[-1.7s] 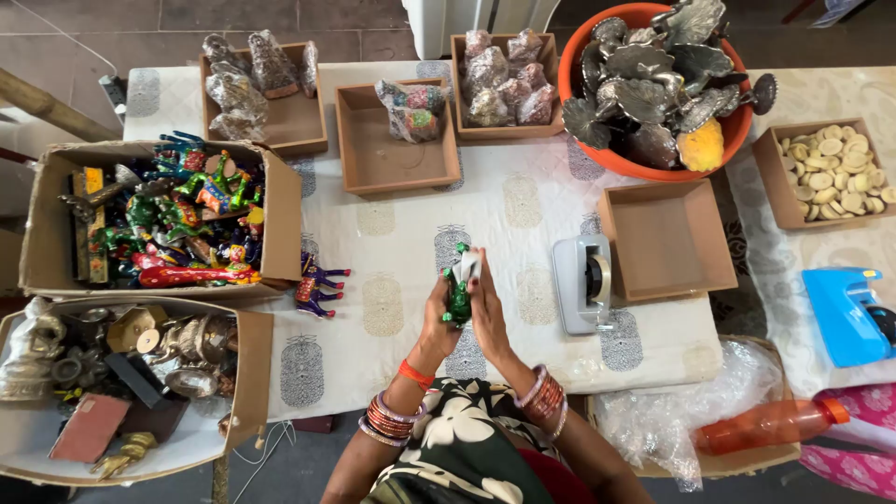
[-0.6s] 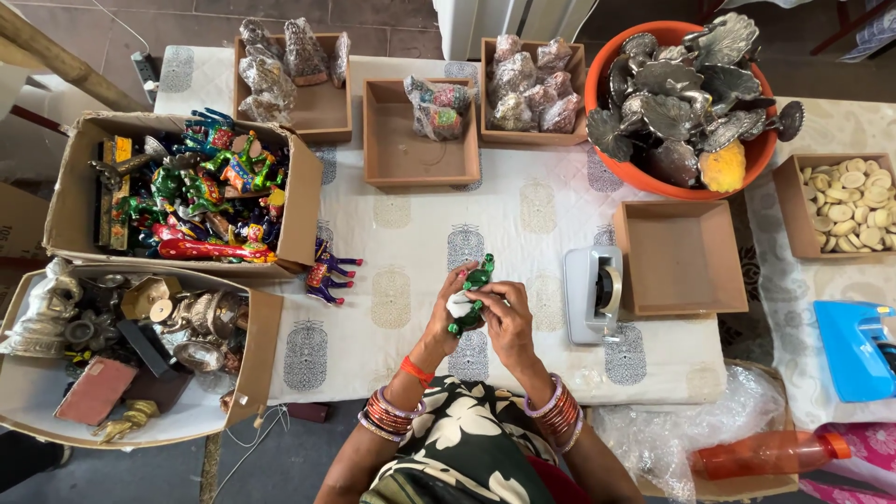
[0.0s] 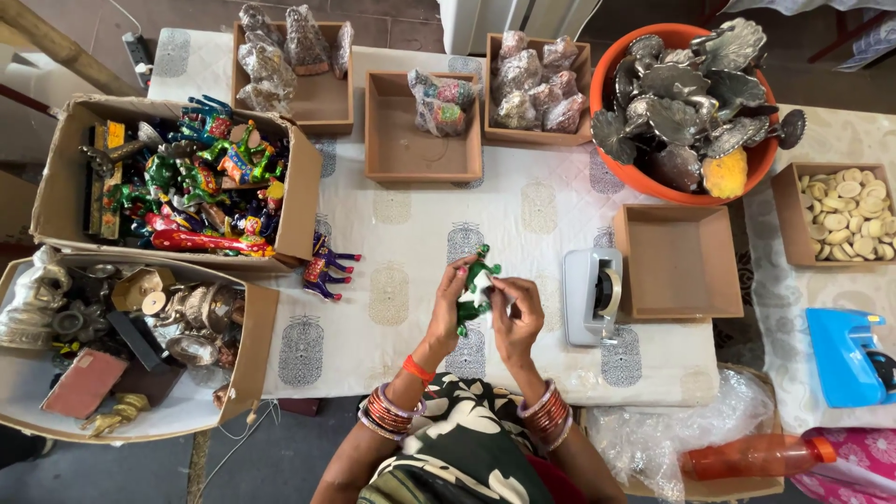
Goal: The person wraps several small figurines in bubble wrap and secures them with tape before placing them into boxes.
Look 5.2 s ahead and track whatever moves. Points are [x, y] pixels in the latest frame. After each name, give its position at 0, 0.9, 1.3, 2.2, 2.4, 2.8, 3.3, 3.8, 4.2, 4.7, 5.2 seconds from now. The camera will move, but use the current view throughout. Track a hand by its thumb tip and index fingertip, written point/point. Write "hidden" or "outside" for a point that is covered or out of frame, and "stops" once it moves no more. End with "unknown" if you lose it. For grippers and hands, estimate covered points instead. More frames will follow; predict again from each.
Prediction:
green painted camel figurine: [472, 290] [455, 275] [458, 275] [452, 258] [442, 264] [444, 263] [442, 265] [444, 263] [441, 259] [448, 267] [448, 267]
small white wiping cloth: [477, 288] [474, 301] [477, 269] [445, 306] [453, 302] [453, 303] [479, 296] [475, 297] [503, 312] [511, 317] [514, 315]
left hand: [463, 272]/[476, 259] [440, 256]/[453, 243] [443, 254]/[459, 248] [434, 250]/[465, 249] [421, 246]/[448, 239] [424, 248]/[457, 245] [419, 250]/[445, 243] [422, 252]/[443, 233] [445, 260]/[425, 244] [262, 171]/[232, 151] [259, 162]/[217, 151]
right hand: [495, 291]/[495, 280] [482, 300]/[480, 292] [484, 267]/[486, 256] [462, 302]/[449, 292] [471, 301]/[461, 292] [473, 301]/[461, 290] [482, 297]/[479, 286] [486, 289]/[479, 282] [504, 309]/[506, 299] [515, 313]/[517, 304] [518, 311]/[520, 304]

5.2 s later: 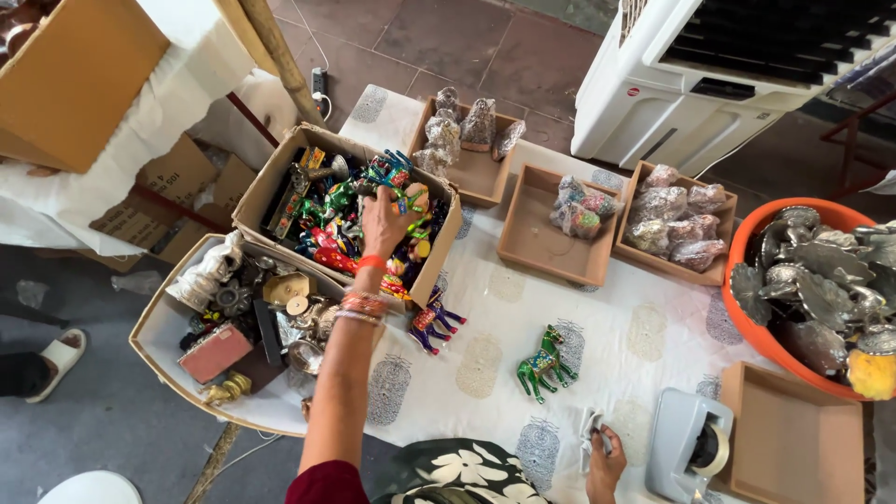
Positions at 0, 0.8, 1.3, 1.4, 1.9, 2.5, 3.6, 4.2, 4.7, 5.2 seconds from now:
small white wiping cloth: [589, 433] [595, 438] [601, 433] [600, 431] [598, 430] [602, 435] [591, 451] [585, 448] [583, 447] [584, 440]
brown carved figurine: hidden hidden [393, 187] [351, 206] [328, 301] [308, 382] stops
left hand: [420, 214]/[391, 194] [420, 204]/[423, 183] [390, 180]/[381, 163] [347, 188]/[335, 170] [293, 325]/[293, 313] [395, 278]/[408, 264] [407, 245]/[407, 222] [340, 231]/[340, 231] [385, 235]/[391, 226] [402, 222]/[368, 187]
right hand: [596, 431]/[599, 423] [602, 434]/[606, 426] [605, 432]/[611, 423] [604, 431]/[610, 423] [603, 429]/[607, 420] [605, 433]/[611, 427] [598, 447]/[602, 443] [591, 448]/[598, 444] [591, 444]/[597, 439] [591, 437]/[597, 432]

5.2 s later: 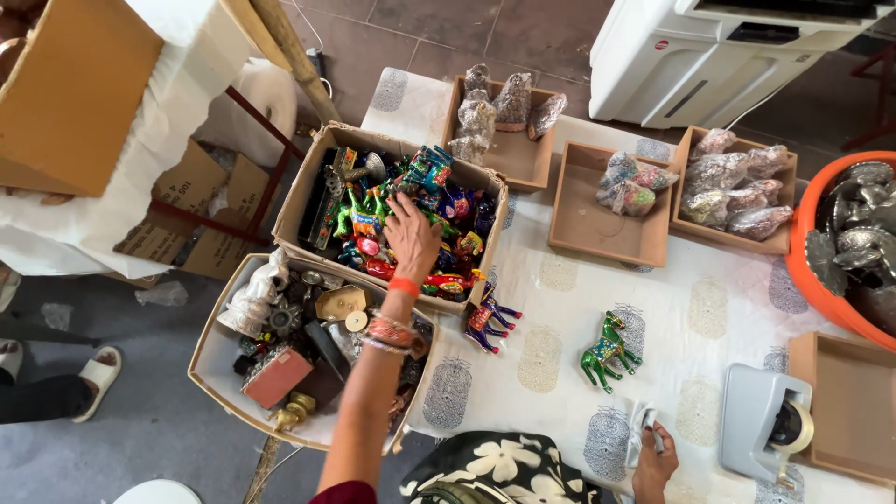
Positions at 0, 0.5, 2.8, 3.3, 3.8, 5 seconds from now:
small white wiping cloth: [640, 430] [627, 426] hidden hidden [642, 453] [632, 451]
long red painted figurine: [434, 281] [434, 281] [434, 281] [434, 281] [434, 281] [374, 235]
left hand: [438, 226]/[398, 193] [420, 231]/[402, 209] [374, 227]/[369, 199] [363, 224]/[356, 204] [412, 296]/[404, 265] [416, 262]/[423, 255]

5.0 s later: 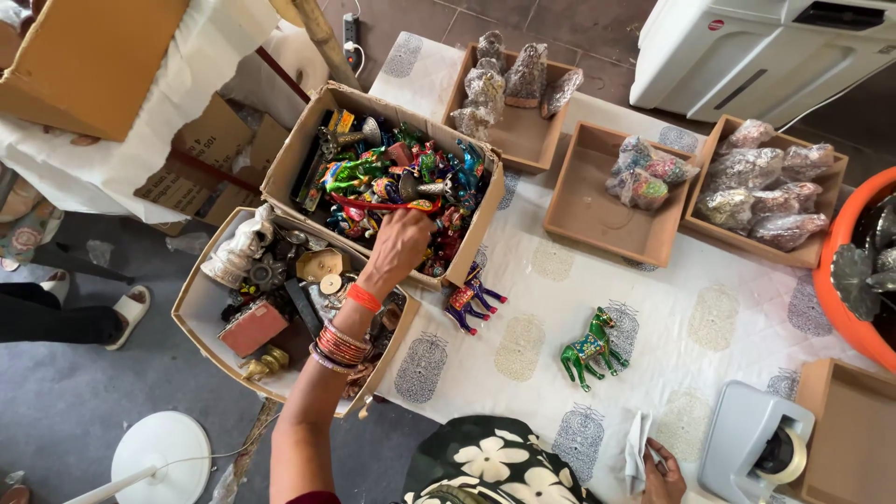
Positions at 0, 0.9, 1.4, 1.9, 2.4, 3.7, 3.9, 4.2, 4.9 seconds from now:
green painted camel figurine: [591, 347] [591, 347] [607, 351] [571, 355] [589, 349] stops
small white wiping cloth: [637, 448] [624, 440] [643, 415] [622, 395] [653, 400] stops
long red painted figurine: [385, 204] [358, 204] [353, 191] stops
left hand: [421, 234]/[429, 227] [424, 242]/[430, 238] [597, 370]/[590, 326] [564, 371]/[558, 334] [587, 384]/[597, 351] outside outside outside outside
right hand: [642, 447]/[649, 439] [640, 445]/[643, 433] [681, 433]/[658, 418] [634, 454]/[664, 427] outside outside outside outside outside

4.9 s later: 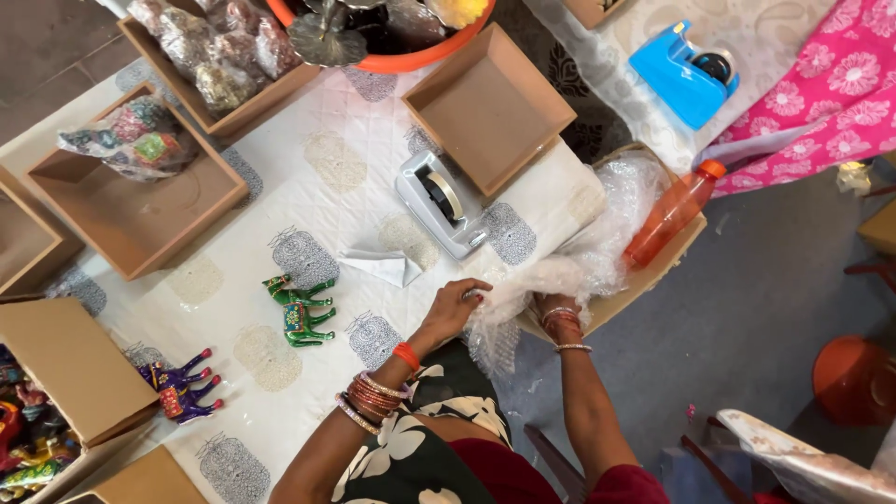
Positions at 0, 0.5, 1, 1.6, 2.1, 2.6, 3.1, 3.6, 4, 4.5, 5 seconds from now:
large bubble wrap sheet: [515, 301] [448, 335] [401, 341] [310, 356] [296, 342] [286, 339] [323, 324] [311, 332] [300, 335] [281, 357] [216, 375]
small bubble wrap piece: hidden hidden hidden hidden hidden hidden hidden [394, 405] [399, 387] [361, 340] [390, 328]
left hand: [481, 298]/[489, 288] [388, 291]/[403, 280] [315, 339]/[326, 328] [202, 365]/[236, 348] [202, 384]/[242, 342] [207, 345]/[242, 307] [291, 342]/[267, 309] [241, 343]/[245, 334] [219, 347]/[231, 330] [183, 359]/[198, 325] [82, 394]/[91, 351]
right hand: [538, 294]/[551, 279] [576, 298]/[574, 278] [493, 301]/[482, 281] [358, 297]/[359, 297] [337, 287]/[337, 286] [342, 293]/[341, 296] [352, 242]/[343, 252] [359, 315]/[370, 267] [410, 373]/[413, 368] [369, 362]/[368, 311] [397, 319]/[387, 306]

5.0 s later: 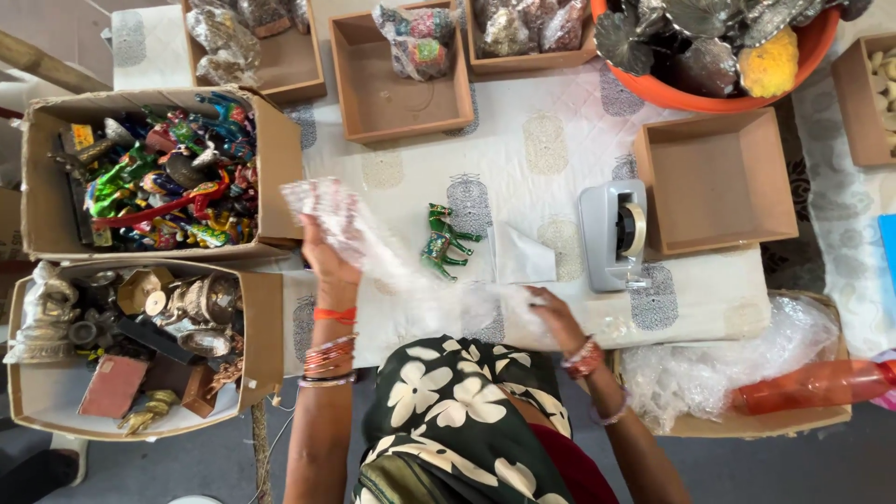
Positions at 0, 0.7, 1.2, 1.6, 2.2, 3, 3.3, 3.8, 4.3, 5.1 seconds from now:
large bubble wrap sheet: [385, 259] [382, 248] [433, 262] [410, 328] [445, 309] [435, 275] [445, 265] [460, 276] [456, 275] [427, 278]
small bubble wrap piece: [515, 311] [692, 356] [691, 373] hidden hidden hidden hidden hidden hidden hidden
left hand: [304, 213]/[322, 186] [343, 184]/[369, 161] [412, 174]/[445, 170] [449, 200]/[472, 177] [493, 234]/[502, 187] [378, 239]/[365, 225] [370, 227]/[371, 235] [412, 264]/[393, 223] [390, 241]/[400, 256] [357, 275]/[341, 258]
right hand: [531, 308]/[524, 291] [737, 357]/[731, 341] [644, 390]/[661, 384] [643, 406]/[643, 404] [533, 304]/[529, 259] [479, 221]/[484, 199] [487, 214]/[495, 192] [516, 232]/[524, 216] [515, 238]/[529, 224] [465, 313]/[452, 277]

